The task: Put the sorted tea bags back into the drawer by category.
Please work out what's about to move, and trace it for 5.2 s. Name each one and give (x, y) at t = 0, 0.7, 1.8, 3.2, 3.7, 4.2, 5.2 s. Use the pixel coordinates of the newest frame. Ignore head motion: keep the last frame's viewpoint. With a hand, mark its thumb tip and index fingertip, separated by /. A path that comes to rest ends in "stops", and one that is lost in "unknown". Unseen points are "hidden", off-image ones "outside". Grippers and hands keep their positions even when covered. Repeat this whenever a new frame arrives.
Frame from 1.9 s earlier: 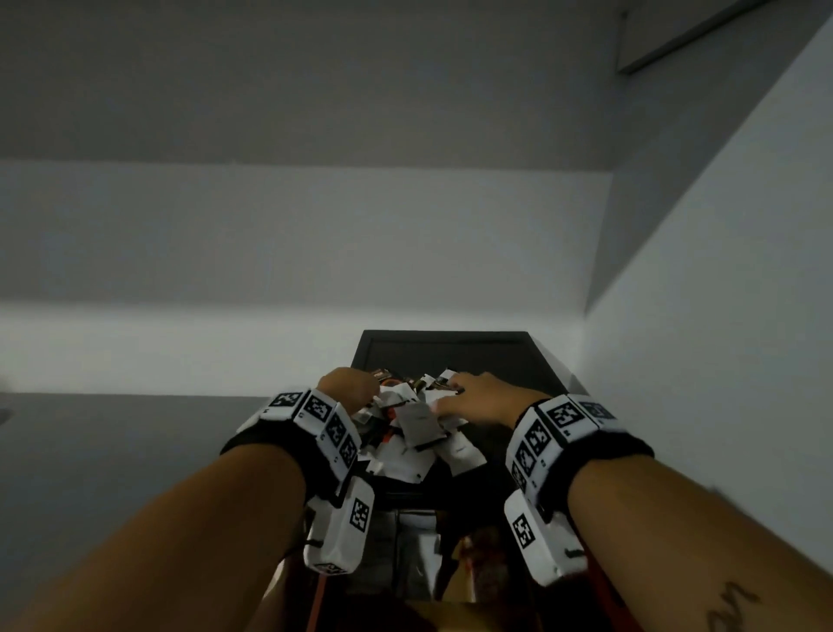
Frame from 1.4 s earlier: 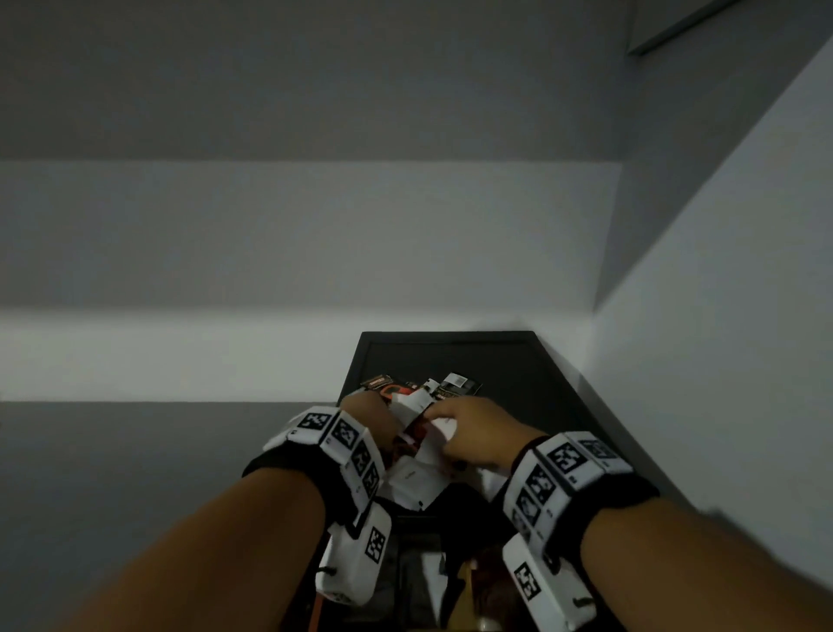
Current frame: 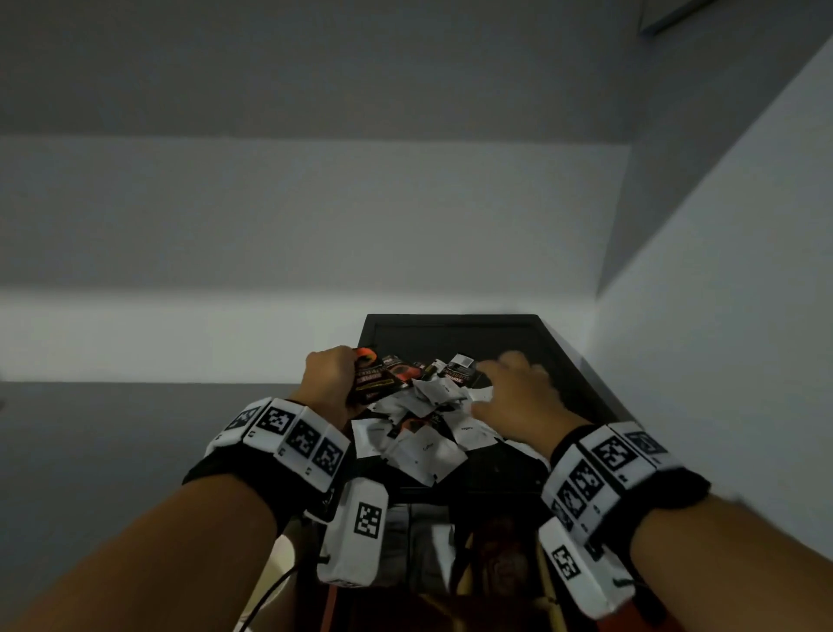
bunch of black Kopiko sachets: (376, 375) (373, 430) (451, 434) (590, 283) (580, 302) (567, 311) (581, 326)
pile of white sachets: (429, 424) (493, 433) stops
left hand: (358, 362)/(363, 361) (368, 403)/(379, 399) (436, 403)/(431, 408) unknown
right hand: (464, 406)/(475, 365) (430, 436)/(414, 426) (461, 438)/(445, 416) (580, 281)/(575, 280) (573, 301)/(570, 300) (560, 307)/(559, 307) (581, 322)/(582, 317)

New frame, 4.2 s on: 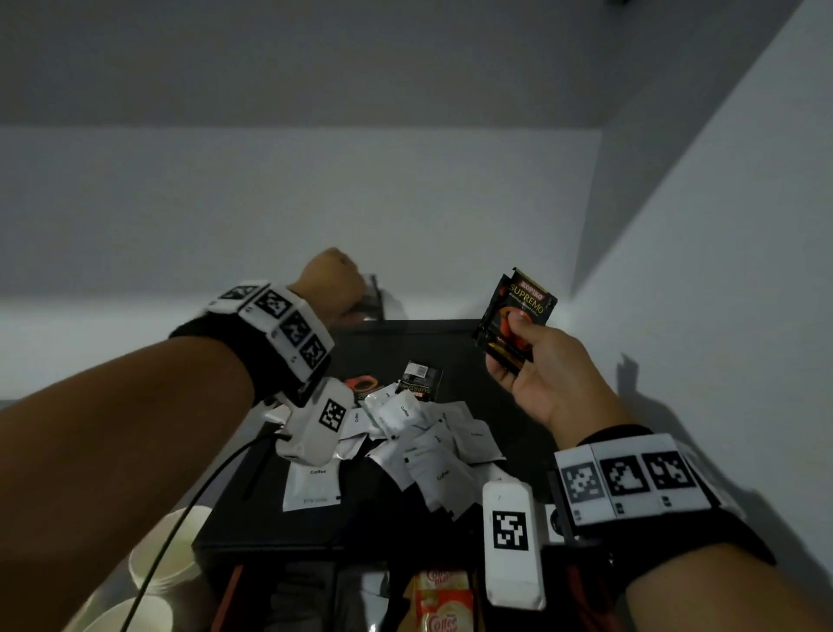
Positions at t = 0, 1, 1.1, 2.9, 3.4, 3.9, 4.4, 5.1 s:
bunch of black Kopiko sachets: (515, 319) (535, 335) (536, 339) (532, 344) (527, 348) (534, 353) (517, 351) (469, 349)
white sachet: hidden hidden hidden hidden hidden (426, 364) (418, 319) (405, 319)
left hand: (368, 284)/(373, 278) (443, 389)/(418, 395) (448, 393)/(425, 399) (366, 410)/(356, 399) (411, 394)/(404, 374) (412, 371)/(412, 359) (404, 329)/(409, 315) (410, 322)/(417, 310)
right hand: (503, 316)/(501, 316) (529, 333)/(531, 327) (530, 337)/(533, 331) (523, 342)/(527, 335) (520, 346)/(521, 338) (525, 349)/(528, 341) (511, 350)/(514, 341) (458, 348)/(453, 337)

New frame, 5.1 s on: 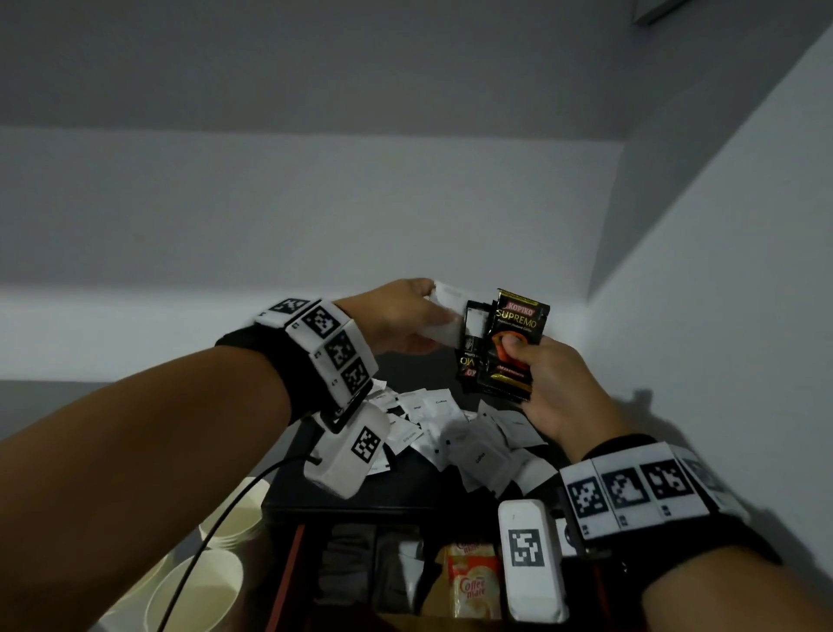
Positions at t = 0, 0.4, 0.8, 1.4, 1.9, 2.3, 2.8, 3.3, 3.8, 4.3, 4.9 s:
bunch of black Kopiko sachets: (505, 343) (539, 366) (540, 375) (504, 425) (540, 411) (559, 394) (488, 440) (452, 551) (462, 552) (422, 607) (363, 611)
pile of white sachets: (458, 437) (458, 435) (469, 438) (406, 439) (461, 414) (468, 424) (421, 463) stops
left hand: (452, 317)/(457, 306) (413, 437)/(391, 426) (395, 419)/(398, 418) (409, 427)/(420, 397) (476, 490)/(479, 447) (437, 484)/(454, 429) (496, 447)/(501, 434) (455, 600)/(478, 582) (434, 609)/(455, 577) outside/(435, 631) (363, 577)/(380, 588)
right hand: (495, 341)/(491, 332) (531, 360)/(536, 364) (533, 373)/(534, 374) (499, 428)/(494, 429) (534, 407)/(535, 395) (551, 386)/(551, 378) (487, 431)/(469, 402) (463, 538)/(446, 521) (547, 546)/(535, 527) outside outside

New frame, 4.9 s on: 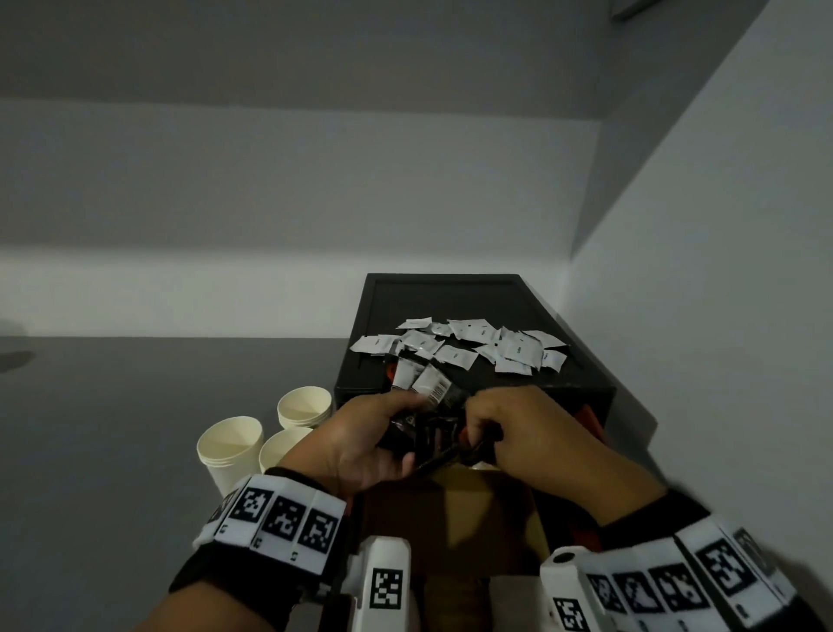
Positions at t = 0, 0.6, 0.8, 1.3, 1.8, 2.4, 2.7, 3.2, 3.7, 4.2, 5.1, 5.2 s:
bunch of black Kopiko sachets: (432, 417) (470, 388) (443, 405) (459, 415) (470, 416) (429, 430) (445, 401) (467, 407) (467, 427) (463, 428) (484, 427) (484, 429)
left hand: (430, 400)/(439, 412) (438, 392)/(449, 394) (417, 374)/(435, 385) (451, 413)/(456, 383) (418, 380)/(450, 403) (426, 407)/(438, 405) (424, 405)/(426, 380) (421, 382)/(448, 393) (447, 395)/(485, 414) (446, 418)/(465, 422) (443, 450)/(461, 432) (448, 453)/(464, 436)
right hand: (479, 438)/(473, 441) (481, 387)/(482, 364) (469, 426)/(461, 410) (469, 457)/(455, 419) (473, 433)/(470, 406) (451, 450)/(437, 441) (475, 411)/(475, 389) (474, 426)/(468, 398) (454, 434)/(471, 391) (465, 430)/(470, 390) (486, 423)/(490, 415) (480, 412)/(473, 408)

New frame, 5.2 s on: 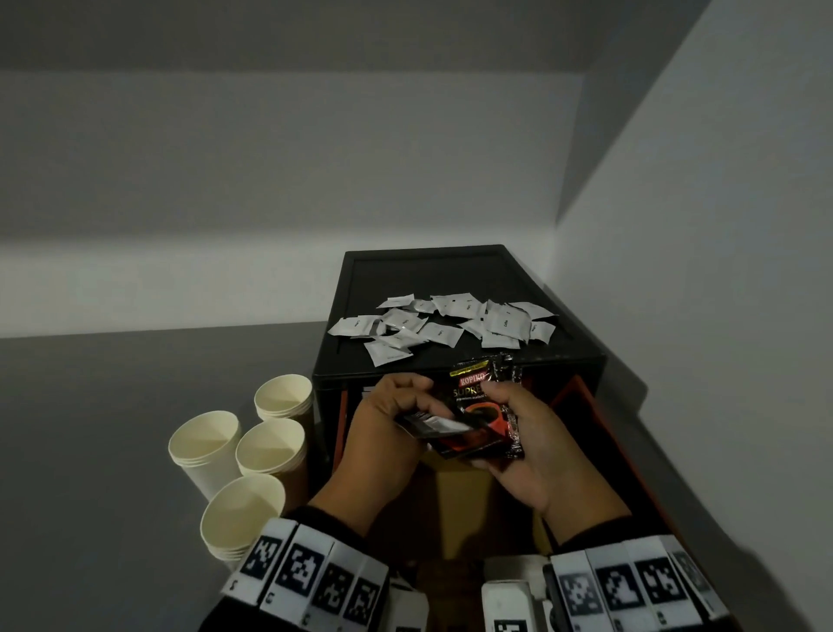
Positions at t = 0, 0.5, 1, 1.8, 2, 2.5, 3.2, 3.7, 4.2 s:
bunch of black Kopiko sachets: (471, 410) (475, 403) (488, 383) (482, 397) (479, 394) (482, 408) (479, 461) (455, 451) (439, 412)
left hand: (435, 437)/(450, 419) (405, 399)/(425, 380) (412, 390)/(414, 375) (425, 362)/(440, 349) (439, 357)/(441, 340) (467, 367)/(478, 377) (490, 396)/(519, 428) (456, 397)/(481, 411) (418, 353)/(463, 372)
right hand: (466, 393)/(460, 388) (476, 406)/(481, 375) (501, 380)/(517, 343) (475, 391)/(486, 354) (454, 397)/(468, 356) (450, 415)/(465, 369) (463, 401)/(451, 411) (468, 375)/(450, 381) (418, 443)/(435, 353)

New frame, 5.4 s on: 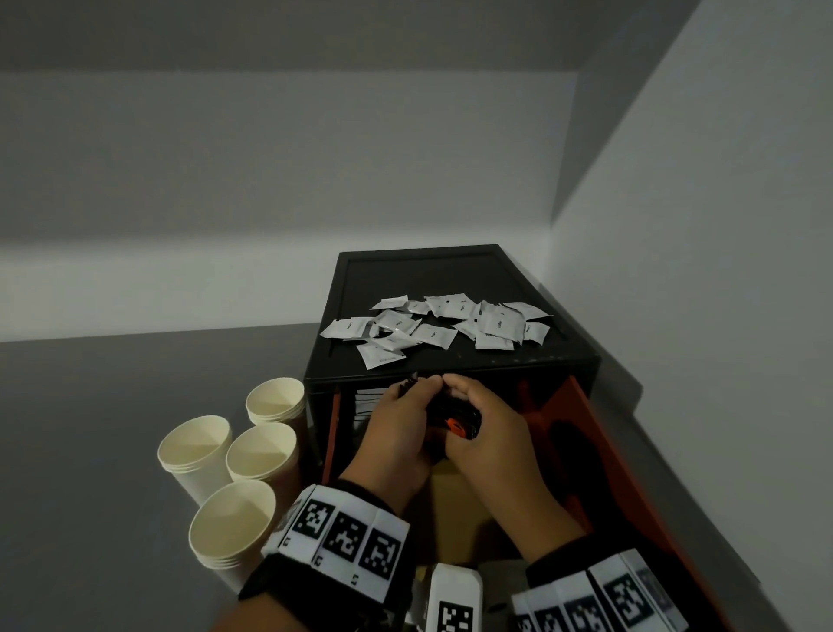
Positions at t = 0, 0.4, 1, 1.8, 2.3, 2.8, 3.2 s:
bunch of black Kopiko sachets: (446, 412) (446, 443) (369, 489) (367, 494) (367, 494) hidden hidden
left hand: (442, 378)/(445, 374) (467, 371)/(445, 380) (338, 474)/(371, 419) (330, 468)/(339, 392) (362, 384)/(359, 362) (361, 355)/(368, 362) (365, 346)/(357, 365)
right hand: (436, 428)/(436, 372) (403, 431)/(403, 414) (380, 493)/(370, 490) (412, 468)/(405, 450) (401, 365)/(396, 317) (387, 356)/(373, 363) (426, 321)/(429, 310)

